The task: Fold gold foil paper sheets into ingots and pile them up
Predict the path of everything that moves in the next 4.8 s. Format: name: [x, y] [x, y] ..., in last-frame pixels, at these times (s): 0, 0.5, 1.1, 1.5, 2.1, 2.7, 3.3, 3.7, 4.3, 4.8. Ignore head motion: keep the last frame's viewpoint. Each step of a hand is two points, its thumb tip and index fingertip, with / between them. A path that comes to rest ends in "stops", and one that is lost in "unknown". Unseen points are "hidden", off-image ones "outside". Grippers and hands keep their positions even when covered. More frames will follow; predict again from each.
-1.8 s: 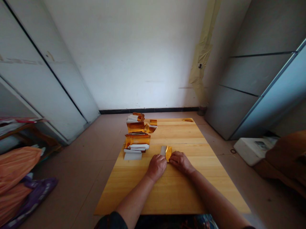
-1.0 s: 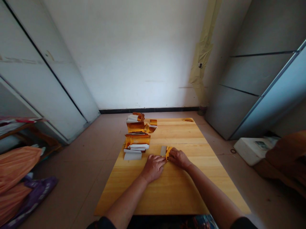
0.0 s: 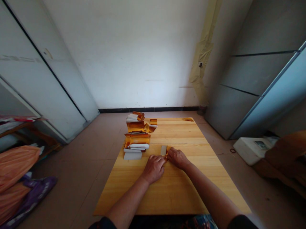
left hand: [162, 167]/[167, 163] [163, 167]/[168, 161] [163, 166]/[168, 163] [164, 166]/[168, 163] [164, 166]/[168, 163] [163, 167]/[168, 163] [164, 158]/[166, 160] [162, 157]/[162, 160] [164, 161]/[165, 159] [165, 159]/[165, 159]
right hand: [168, 156]/[169, 156] [168, 155]/[168, 155] [168, 156]/[170, 156] [170, 156]/[170, 156] [172, 156]/[170, 155] [171, 158]/[170, 155] [173, 157]/[170, 158] [169, 162]/[168, 164] [169, 161]/[169, 163] [169, 160]/[168, 159]

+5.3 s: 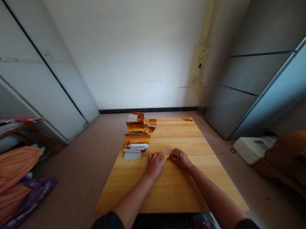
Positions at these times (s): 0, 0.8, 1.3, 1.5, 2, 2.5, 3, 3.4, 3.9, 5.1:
right hand: [171, 157]/[170, 159] [170, 155]/[171, 156] [170, 154]/[171, 155] [170, 154]/[171, 155] [172, 154]/[171, 154] [173, 155]/[170, 153] [171, 156]/[170, 153] [172, 155]/[169, 155] [170, 164]/[170, 165] [169, 161]/[168, 160]

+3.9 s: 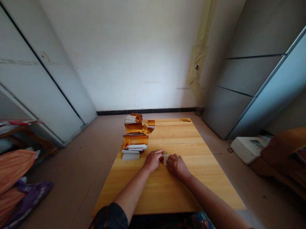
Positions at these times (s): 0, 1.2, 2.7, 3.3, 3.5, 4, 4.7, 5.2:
right hand: [168, 165]/[168, 166] [167, 161]/[166, 161] [165, 158]/[165, 159] [169, 157]/[166, 157] [170, 157]/[167, 155] [167, 160]/[166, 162] [168, 160]/[169, 161] [167, 157]/[167, 159]

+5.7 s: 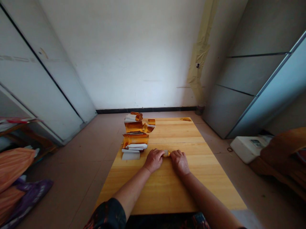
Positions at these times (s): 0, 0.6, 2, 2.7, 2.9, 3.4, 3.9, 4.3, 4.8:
left hand: [160, 157]/[165, 156] [162, 152]/[164, 150] [161, 153]/[163, 149] [161, 153]/[163, 153] stops

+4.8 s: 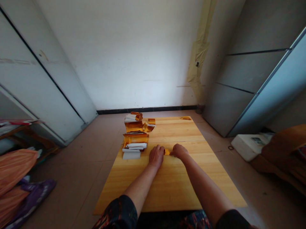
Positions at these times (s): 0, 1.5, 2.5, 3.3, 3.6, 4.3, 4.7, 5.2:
left hand: [162, 151]/[163, 151] [167, 153]/[169, 153] [161, 153]/[166, 149] [164, 159]/[168, 155] [167, 163]/[168, 155] stops
right hand: [172, 155]/[174, 153] [174, 153]/[174, 153] [170, 150]/[168, 151] [169, 150]/[168, 151] [169, 150]/[168, 150] [169, 151]/[168, 151] [168, 153]/[168, 151] [168, 147]/[166, 146]

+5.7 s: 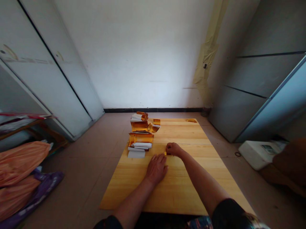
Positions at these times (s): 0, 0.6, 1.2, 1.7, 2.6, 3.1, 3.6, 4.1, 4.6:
gold foil paper sheet: [166, 153] [165, 153] [165, 153] [165, 153] [167, 153] [170, 152] [172, 151] stops
left hand: [167, 166]/[168, 157] [166, 166]/[167, 159] [166, 165]/[167, 159] [167, 165]/[167, 158] [167, 163]/[168, 157] [171, 160]/[170, 159] [168, 157]/[172, 156] [168, 156]/[171, 156] [168, 153]/[171, 155]
right hand: [169, 152]/[167, 152] [166, 153]/[166, 151] [166, 154]/[167, 151] [167, 155]/[167, 150] [172, 155]/[170, 151] [177, 153]/[173, 152] [175, 152]/[173, 153] [177, 154]/[175, 155] [176, 154]/[176, 153]

